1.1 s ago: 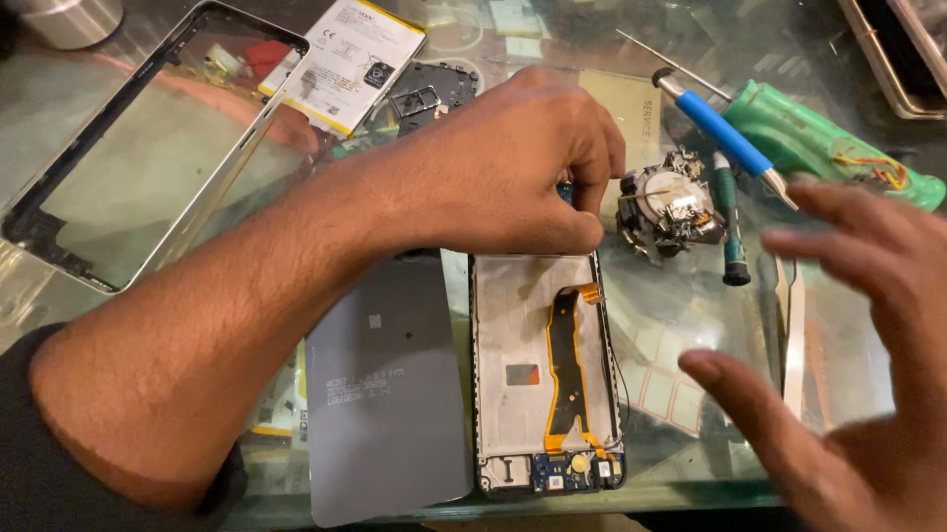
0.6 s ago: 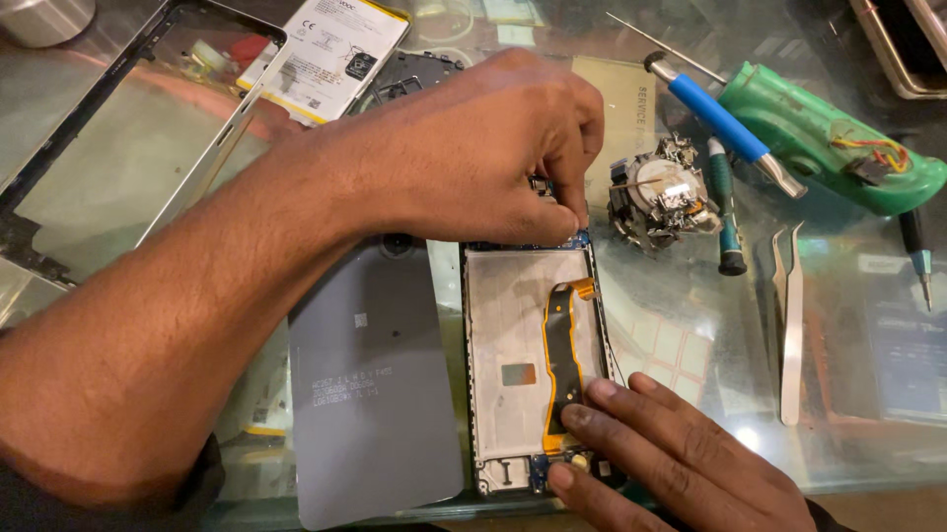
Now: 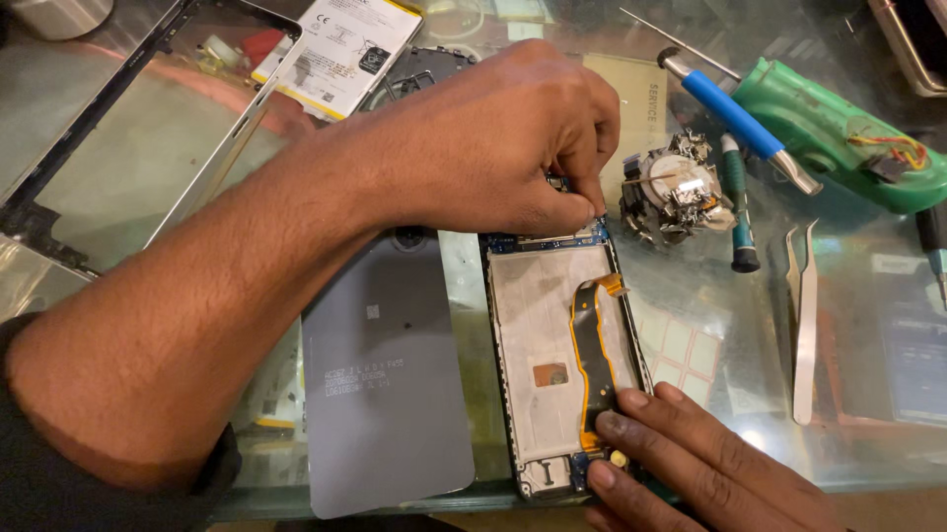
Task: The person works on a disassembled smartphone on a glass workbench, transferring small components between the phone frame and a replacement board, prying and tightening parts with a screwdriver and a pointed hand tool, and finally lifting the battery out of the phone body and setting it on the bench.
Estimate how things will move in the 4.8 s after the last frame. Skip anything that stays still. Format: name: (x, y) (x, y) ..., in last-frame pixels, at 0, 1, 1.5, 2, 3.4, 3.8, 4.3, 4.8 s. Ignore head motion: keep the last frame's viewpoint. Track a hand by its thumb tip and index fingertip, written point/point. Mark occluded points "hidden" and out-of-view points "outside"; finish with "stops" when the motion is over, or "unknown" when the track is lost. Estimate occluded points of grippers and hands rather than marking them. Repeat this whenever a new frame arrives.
white phone battery with yellow edges: (342, 52) (342, 52) (342, 52) (361, 42) hidden (701, 287) (677, 224) (653, 226)
left hand: (573, 210)/(588, 202) (577, 149)/(599, 131) unknown
right hand: (607, 503)/(600, 465) (612, 503)/(649, 416) (645, 492)/(652, 377) (625, 464)/(652, 361) (700, 442)/(725, 335) (680, 385)/(733, 294) (676, 288)/(722, 261) (759, 288)/(768, 260)

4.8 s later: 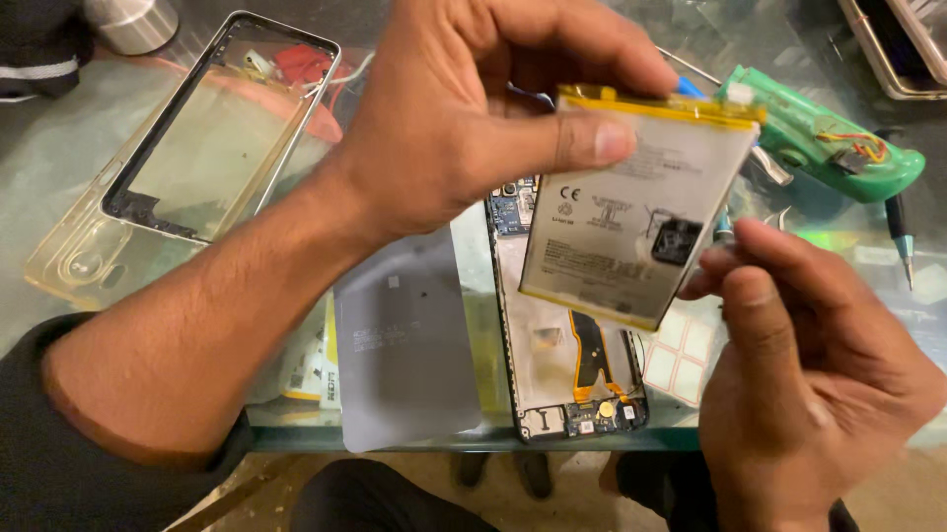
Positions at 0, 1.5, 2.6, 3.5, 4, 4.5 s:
white phone battery with yellow edges: (633, 210) (580, 275) (766, 271) (830, 420) (826, 429) (820, 424)
left hand: (625, 147)/(652, 84) (538, 247)/(588, 182) (662, 238)/(666, 137) (546, 255)/(541, 238) (530, 251)/(499, 252) (532, 264)/(516, 254)
right hand: (747, 279)/(755, 254) (599, 438)/(642, 363) (756, 370)/(768, 317) (790, 410)/(788, 374) (780, 419)/(773, 386) (775, 428)/(762, 397)

